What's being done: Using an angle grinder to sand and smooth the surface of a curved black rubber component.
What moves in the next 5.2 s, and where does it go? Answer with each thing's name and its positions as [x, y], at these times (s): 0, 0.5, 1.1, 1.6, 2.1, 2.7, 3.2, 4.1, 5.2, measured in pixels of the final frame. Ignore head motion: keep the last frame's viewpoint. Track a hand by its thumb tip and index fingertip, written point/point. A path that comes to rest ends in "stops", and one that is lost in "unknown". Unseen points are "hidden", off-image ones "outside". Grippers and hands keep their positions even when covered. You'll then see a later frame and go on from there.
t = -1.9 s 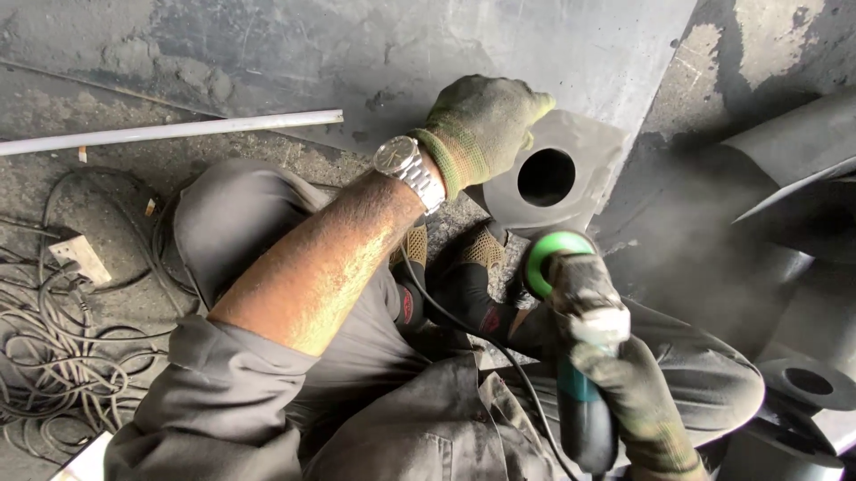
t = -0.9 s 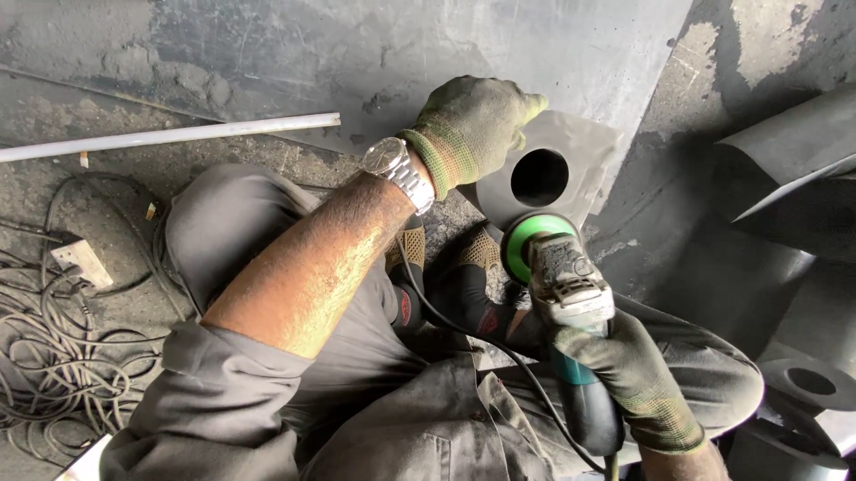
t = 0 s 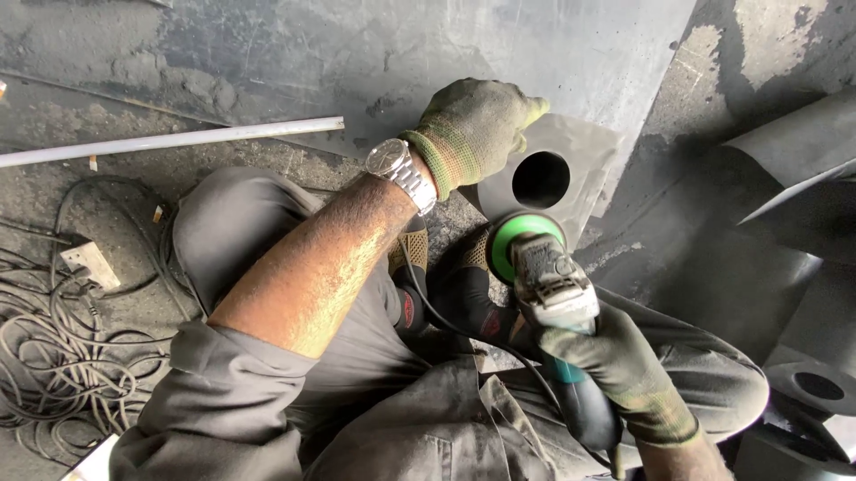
teal angle grinder with green disc: [563, 318] [568, 318] [592, 350] [592, 326] [599, 342] [585, 345] [584, 347] [577, 336] [601, 357]
right hand: [561, 347]/[555, 315] [565, 345]/[559, 315] [591, 379]/[583, 356] [586, 350]/[576, 327] [597, 377]/[586, 349] [576, 366]/[566, 347] [580, 376]/[573, 352] [579, 364]/[568, 343] [596, 386]/[592, 362]

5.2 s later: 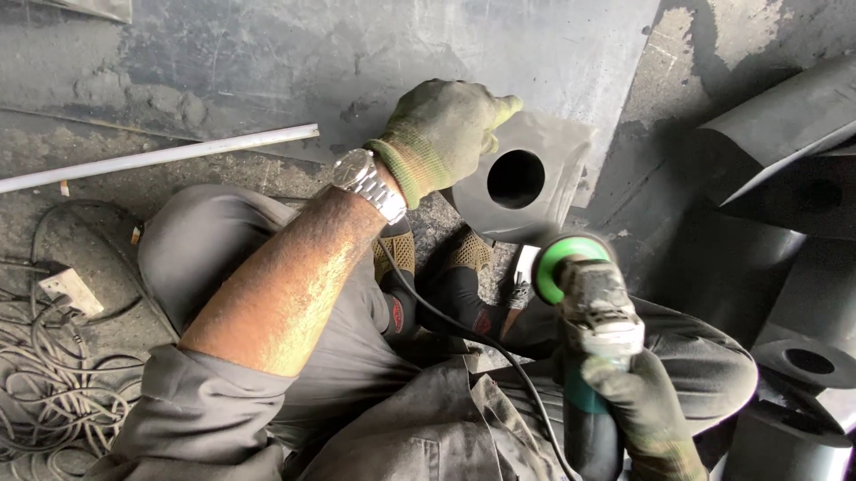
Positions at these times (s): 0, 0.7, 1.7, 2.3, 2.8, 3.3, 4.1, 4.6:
teal angle grinder with green disc: [598, 347] [582, 344] [600, 362] [578, 309] [571, 340] [577, 350] [548, 329] [556, 328]
right hand: [595, 377]/[589, 353] [577, 372]/[568, 345] [598, 387]/[587, 367] [575, 338]/[562, 310] [570, 366]/[559, 343] [579, 384]/[570, 360] [543, 351]/[533, 336] [552, 357]/[545, 332]

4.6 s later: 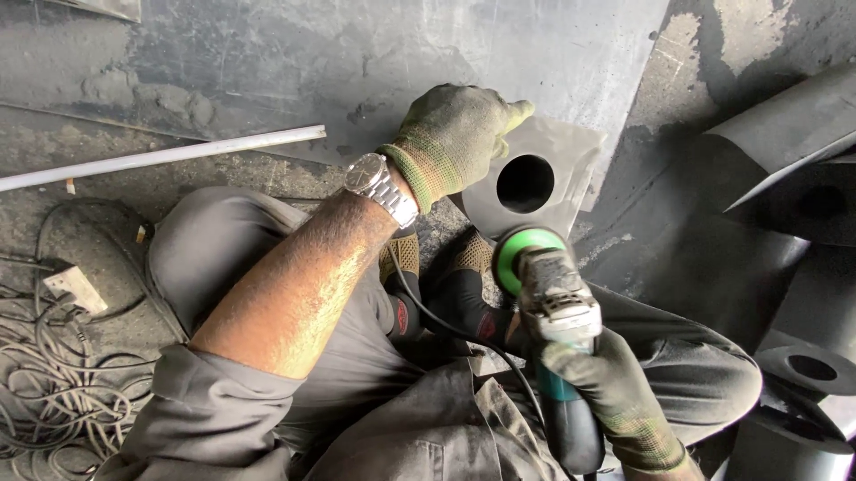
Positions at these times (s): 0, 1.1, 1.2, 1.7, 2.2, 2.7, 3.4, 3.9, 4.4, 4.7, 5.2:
teal angle grinder with green disc: [562, 334] [579, 347] [610, 363] [582, 360] [587, 306] [624, 378] [628, 395] [602, 374] [556, 347] [552, 336] [549, 334]
left hand: [499, 145]/[523, 103] [500, 148]/[525, 106] [503, 148]/[525, 109] [500, 149]/[522, 106] [503, 148]/[527, 107] [609, 258]/[624, 176] [617, 159]/[636, 92] [505, 358]/[496, 310] [532, 428]/[521, 411] [527, 419]/[515, 413] [528, 420]/[517, 412]
right hand: [557, 364]/[551, 338] [574, 377]/[563, 348] [610, 397]/[598, 365] [577, 382]/[567, 356] [592, 330]/[576, 313] [641, 388]/[611, 361] [646, 406]/[608, 373] [610, 386]/[586, 363] [550, 357]/[537, 339] [546, 350]/[536, 332] [545, 350]/[534, 335]

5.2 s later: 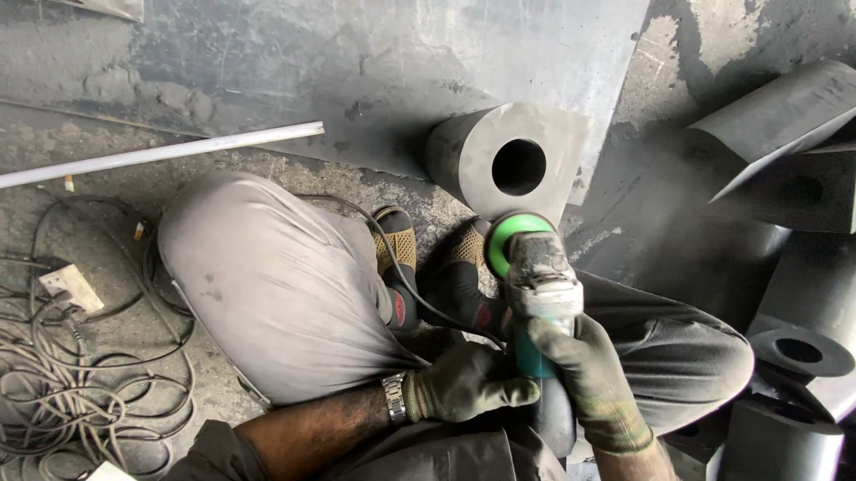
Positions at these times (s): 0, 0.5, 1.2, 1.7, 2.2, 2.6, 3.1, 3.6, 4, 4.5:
teal angle grinder with green disc: [543, 313] [536, 311] [568, 322] [558, 326] [585, 336] [639, 351] [678, 358] [630, 342] [599, 312] [524, 217]
curved black rubber block with hole: [510, 163] [510, 163] [510, 163] [510, 163] [510, 163] [510, 163] [515, 143] [494, 156] [480, 171] [481, 165]
left hand: [528, 398]/[517, 394] [523, 397]/[513, 393] [545, 402]/[524, 397] [539, 409]/[517, 400] [550, 408]/[529, 404] [532, 241]/[508, 176] [560, 218]/[530, 151] [498, 126]/[468, 120] [405, 117]/[417, 126] [415, 167]/[415, 167]
right hand: [540, 327]/[528, 316] [531, 334]/[521, 316] [562, 337]/[547, 328] [551, 345]/[540, 331] [586, 359]/[571, 342] [663, 362]/[622, 335] [716, 380]/[674, 332] [655, 365]/[614, 330] [618, 322]/[594, 302] [521, 219]/[511, 211]

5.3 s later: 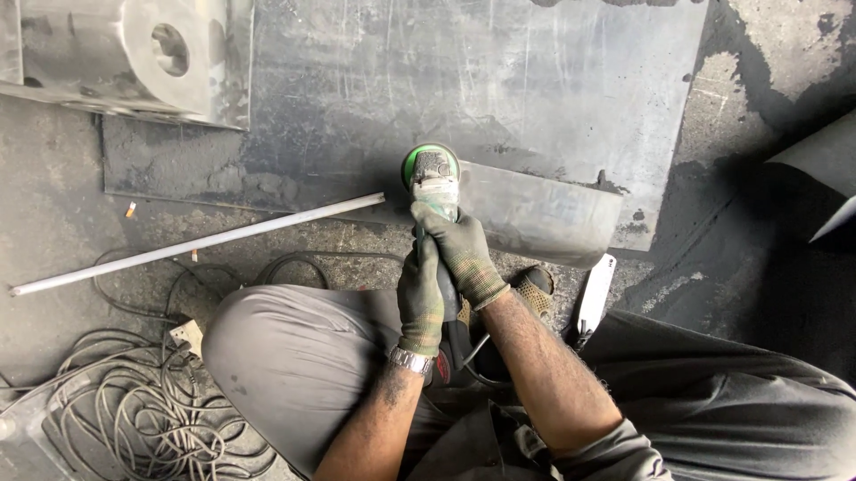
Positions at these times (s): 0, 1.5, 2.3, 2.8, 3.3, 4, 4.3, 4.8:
teal angle grinder with green disc: [436, 220] [733, 300] [710, 311] [732, 320] [725, 326] [722, 323] [741, 323] [742, 333]
white measuring tape strip: [198, 244] [188, 227] [263, 218] [376, 240] [351, 233] [365, 245] [328, 220] [325, 159]
left hand: [427, 240]/[434, 248] [311, 181]/[304, 196] [375, 168]/[390, 180] [454, 230]/[462, 251] [365, 234]/[379, 260] [352, 207]/[358, 225] [347, 209]/[350, 223] [347, 150]/[353, 156]
right hand: [417, 209]/[425, 216] [779, 305]/[738, 271] [751, 303]/[710, 285] [776, 326]/[732, 296] [769, 329]/[721, 297] [761, 329]/[724, 299] [783, 331]/[739, 296] [789, 348]/[737, 308]

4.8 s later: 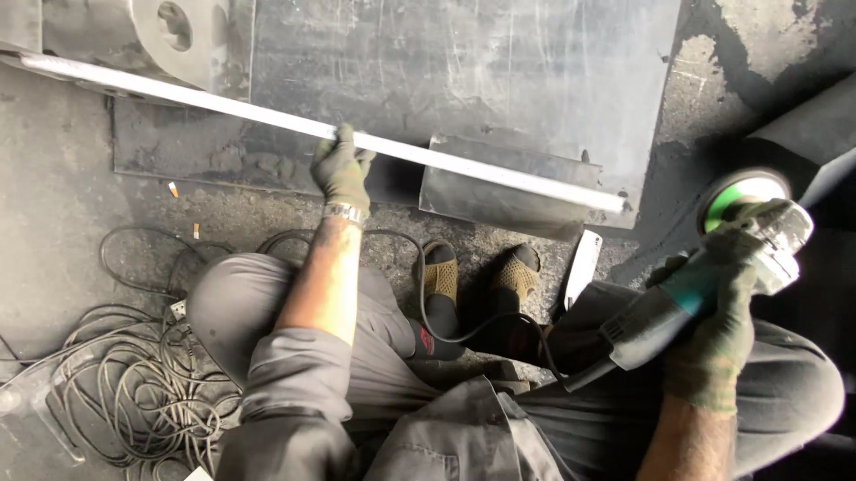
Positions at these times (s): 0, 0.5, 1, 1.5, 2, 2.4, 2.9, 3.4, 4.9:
teal angle grinder with green disc: [712, 270] [703, 264] [695, 262] [700, 268] [706, 268] [700, 269] [700, 273] [705, 268] [721, 275]
white measuring tape strip: [324, 131] [424, 144] [431, 140] [445, 141] [420, 147] [383, 141] [381, 142] [355, 134] [388, 144]
left hand: [345, 125]/[351, 131] [393, 134]/[394, 138] [410, 142]/[405, 138] [385, 134]/[383, 124] [408, 145]/[407, 143] [406, 143]/[406, 142] [405, 142]/[406, 142] [396, 138]/[394, 138] [402, 142]/[403, 142]

